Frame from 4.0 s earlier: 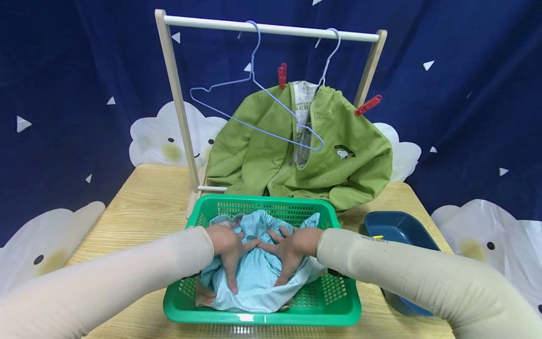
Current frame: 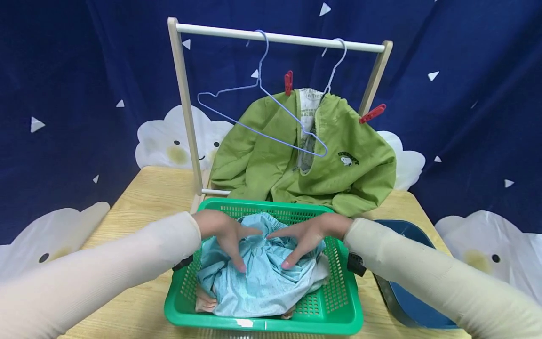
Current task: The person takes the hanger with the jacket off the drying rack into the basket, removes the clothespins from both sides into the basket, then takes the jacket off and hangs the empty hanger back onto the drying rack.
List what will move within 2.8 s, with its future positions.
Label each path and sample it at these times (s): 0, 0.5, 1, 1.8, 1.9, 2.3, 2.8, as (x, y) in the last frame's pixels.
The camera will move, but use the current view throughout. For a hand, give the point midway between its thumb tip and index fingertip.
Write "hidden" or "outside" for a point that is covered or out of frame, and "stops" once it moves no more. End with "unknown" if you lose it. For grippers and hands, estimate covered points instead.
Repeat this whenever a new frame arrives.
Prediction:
left hand: (258, 248) (247, 188) (229, 163) (200, 133) (195, 128) (185, 111) (195, 110)
right hand: (276, 249) (282, 220) (296, 193) (332, 163) (338, 160) (360, 149) (381, 134)

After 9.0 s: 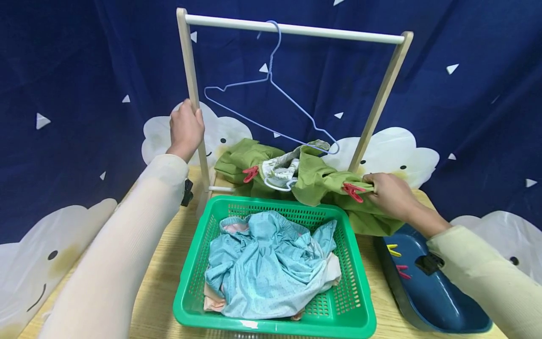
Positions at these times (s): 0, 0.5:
white clothes hanger: (288, 186) (285, 196)
red clothespin: (251, 173) (233, 183)

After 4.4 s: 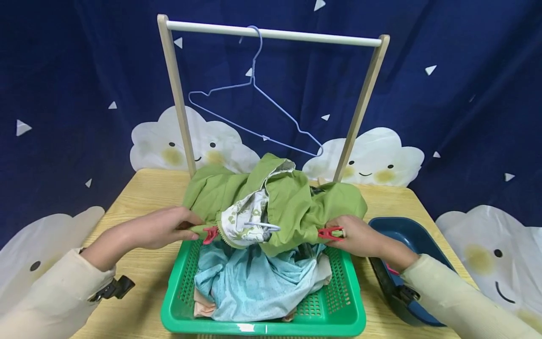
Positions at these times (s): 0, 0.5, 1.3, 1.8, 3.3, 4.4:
white clothes hanger: (262, 226) (267, 188) (270, 181) stops
red clothespin: (330, 233) (326, 210) (325, 204) (325, 204) (354, 194) (392, 218)
red clothespin: (210, 234) (214, 203) (220, 195) stops
left hand: (202, 239) (201, 225) (210, 213) stops
right hand: (330, 243) (333, 233) (335, 197) (330, 203) (360, 192) (396, 216)

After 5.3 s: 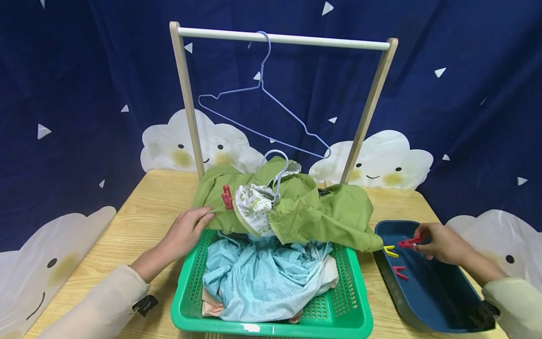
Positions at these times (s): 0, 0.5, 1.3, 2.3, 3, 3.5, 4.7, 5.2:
green jacket: (285, 207) (285, 207) (284, 208) (285, 207) (285, 208) (284, 208) (277, 206) (288, 188)
red clothespin: (409, 243) (413, 261) (413, 266) stops
right hand: (416, 247) (421, 265) (418, 266) (389, 233) (360, 228) (343, 227) (282, 214) (248, 212)

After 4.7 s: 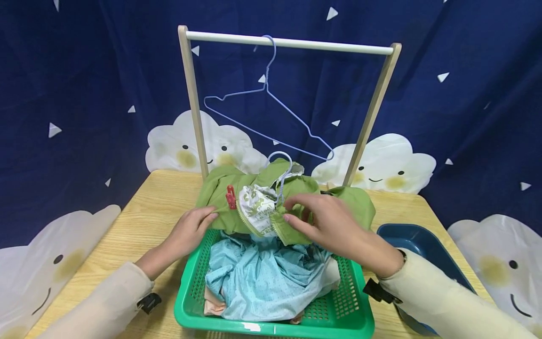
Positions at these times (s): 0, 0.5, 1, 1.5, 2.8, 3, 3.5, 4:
green jacket: (279, 207) (291, 189) (295, 198) (295, 199) (296, 199) (297, 199) (294, 192) (291, 195)
red clothespin: (230, 197) (230, 197) (230, 197) (231, 193) (227, 198) (231, 201) (253, 214) (276, 218)
right hand: (285, 214) (252, 212) (236, 206) (232, 191) (229, 199) (232, 205) (255, 217) (277, 222)

